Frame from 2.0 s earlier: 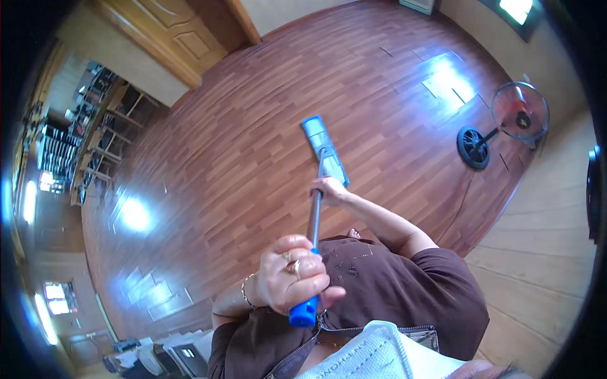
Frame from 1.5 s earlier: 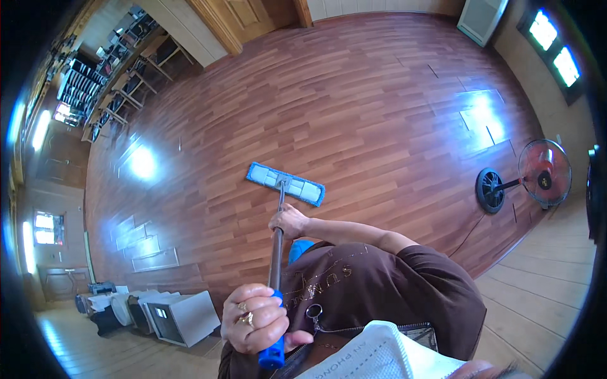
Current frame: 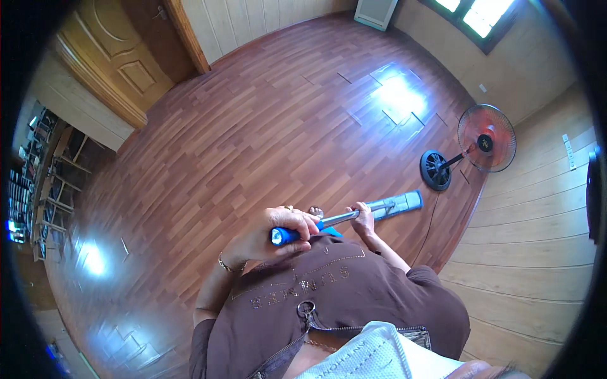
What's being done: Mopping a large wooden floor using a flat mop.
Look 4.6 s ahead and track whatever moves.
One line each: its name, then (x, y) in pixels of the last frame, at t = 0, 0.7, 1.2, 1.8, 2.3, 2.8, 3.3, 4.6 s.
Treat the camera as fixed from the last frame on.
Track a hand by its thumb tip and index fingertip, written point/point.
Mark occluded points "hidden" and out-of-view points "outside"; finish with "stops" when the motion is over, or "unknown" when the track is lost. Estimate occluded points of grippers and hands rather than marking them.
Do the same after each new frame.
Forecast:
flat mop with blue head and metal handle: (365, 211) (343, 122) (277, 141) (258, 182) (249, 220) (241, 316) (287, 366) (223, 264)
left hand: (310, 250)/(305, 241) (341, 166)/(337, 152) (344, 193)/(318, 192) (300, 183)/(292, 177) (291, 199)/(286, 202) (266, 272)/(265, 275) (290, 330)/(292, 332) (271, 230)/(265, 232)
right hand: (346, 209)/(352, 210) (333, 144)/(330, 140) (273, 175)/(271, 171) (379, 158)/(331, 125) (413, 256)/(395, 223) (361, 278)/(326, 274) (284, 343)/(289, 336) (365, 284)/(343, 279)

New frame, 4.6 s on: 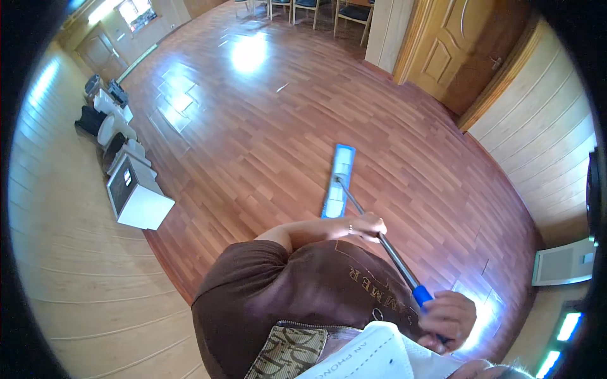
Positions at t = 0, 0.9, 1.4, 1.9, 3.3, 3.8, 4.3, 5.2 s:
flat mop with blue head and metal handle: (358, 206) (317, 147) (245, 132) (204, 169) (271, 169) (263, 134) (282, 136) (427, 216)
left hand: (375, 241)/(372, 236) (347, 181)/(343, 178) (274, 156)/(270, 152) (237, 180)/(235, 180) (305, 189)/(300, 189) (189, 227)/(174, 162) (204, 206)/(194, 179) (365, 167)/(370, 157)
right hand: (416, 340)/(423, 323) (390, 221)/(391, 214) (280, 161)/(282, 157) (262, 162)/(263, 163) (321, 239)/(312, 214) (246, 187)/(251, 179) (256, 181)/(259, 178) (388, 213)/(392, 214)

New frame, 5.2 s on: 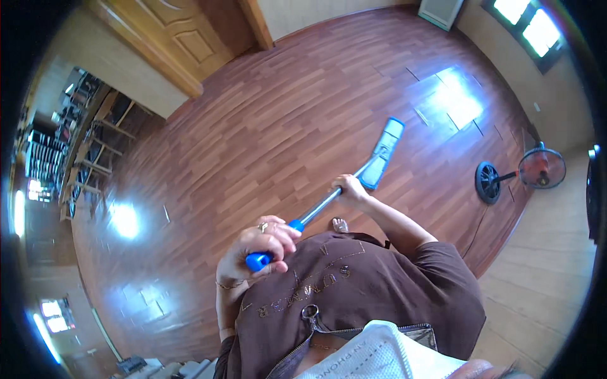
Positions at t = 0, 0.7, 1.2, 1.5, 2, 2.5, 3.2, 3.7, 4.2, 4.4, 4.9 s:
flat mop with blue head and metal handle: (358, 173) (406, 165) (313, 156) (241, 211) (199, 276) (222, 219) (345, 118) (306, 98) (222, 153) (203, 200) (213, 298)
left hand: (290, 272)/(279, 261) (370, 231)/(363, 221) (332, 250)/(321, 246) (282, 288)/(264, 293) (231, 353)/(208, 350) (224, 338)/(205, 323) (292, 157)/(289, 149) (284, 139)/(276, 131) (251, 184)/(243, 181) (243, 215)/(234, 216) (245, 291)/(234, 308)
right hand: (334, 194)/(337, 191) (381, 179)/(383, 177) (310, 175)/(309, 170) (256, 225)/(253, 219) (233, 281)/(228, 280) (247, 234)/(242, 230) (349, 135)/(346, 131) (315, 118)/(314, 118) (243, 166)/(243, 163) (227, 207)/(229, 206) (255, 294)/(251, 293)

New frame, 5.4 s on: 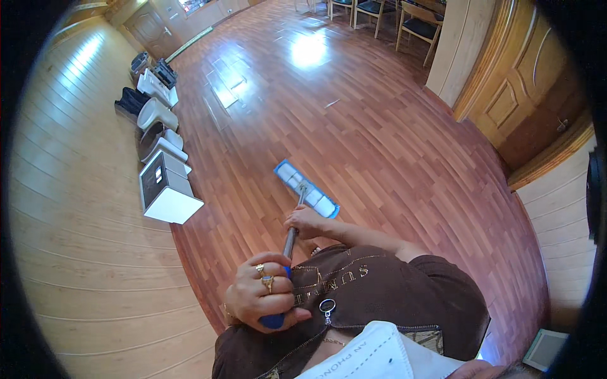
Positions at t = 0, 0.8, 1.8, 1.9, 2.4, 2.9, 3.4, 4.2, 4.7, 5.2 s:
flat mop with blue head and metal handle: (299, 206) (344, 158) (453, 223) (455, 243) (451, 313) (483, 292) (500, 223) (495, 161) (508, 200) (521, 231)
left hand: (312, 311)/(288, 302) (350, 232)/(347, 224) (378, 232)/(390, 211) (378, 228)/(394, 211) (432, 280)/(441, 276) (462, 281)/(469, 275) (483, 259)/(491, 257) (476, 209)/(488, 194) (485, 253)/(484, 248) (492, 273)/(496, 273)
right hand: (293, 237)/(294, 233) (329, 185)/(329, 182) (406, 215)/(413, 214) (409, 231)/(418, 227) (425, 299)/(433, 295) (458, 284)/(461, 281) (464, 227)/(468, 226) (525, 219)/(527, 216) (531, 254)/(527, 250) (533, 255)/(532, 258)

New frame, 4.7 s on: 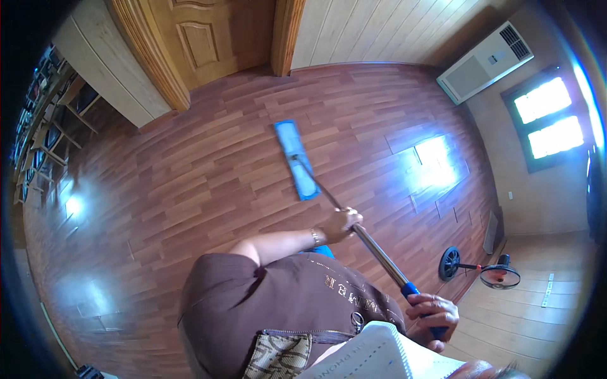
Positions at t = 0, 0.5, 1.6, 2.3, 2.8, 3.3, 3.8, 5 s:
flat mop with blue head and metal handle: (327, 194) (368, 165) (166, 188) (143, 272) (181, 265) (295, 236) (351, 273) (183, 366)
left hand: (361, 229)/(355, 225) (381, 200)/(384, 193) (206, 183)/(199, 186) (173, 249)/(171, 258) (221, 244)/(215, 249) (326, 238)/(314, 235) (373, 273)/(369, 269) (203, 326)/(202, 332)
right hand: (426, 347)/(418, 320) (427, 262)/(427, 255) (240, 215)/(237, 215) (190, 275)/(193, 270) (281, 291)/(284, 292) (389, 360)/(396, 335) outside/(440, 376) outside

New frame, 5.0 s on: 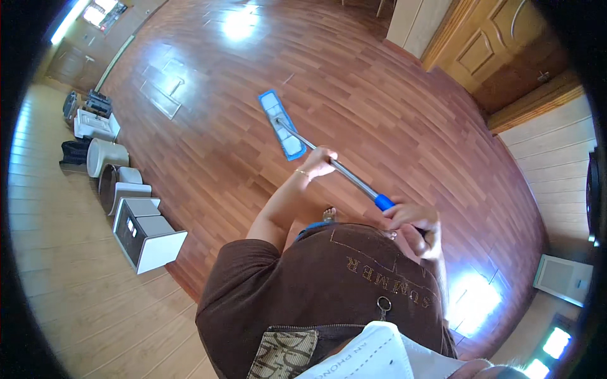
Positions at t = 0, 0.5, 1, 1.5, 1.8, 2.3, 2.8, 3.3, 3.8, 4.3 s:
flat mop with blue head and metal handle: (307, 143) (276, 165) (346, 201) (405, 298) (392, 327) (331, 296) (243, 221) (200, 212) (207, 260) (283, 312)
left hand: (336, 158)/(325, 160) (309, 176)/(298, 179) (364, 221)/(353, 217) (389, 311)/(388, 302) (373, 339)/(373, 337) (342, 325)/(343, 320) (295, 240)/(291, 236) (249, 215)/(239, 216) (254, 261)/(248, 259) (313, 312)/(310, 308)
right hand: (402, 228)/(395, 229) (362, 228)/(359, 232) (404, 333)/(401, 329) outside outside outside (268, 372)/(274, 364) (225, 312)/(230, 313) (257, 362)/(262, 362) outside

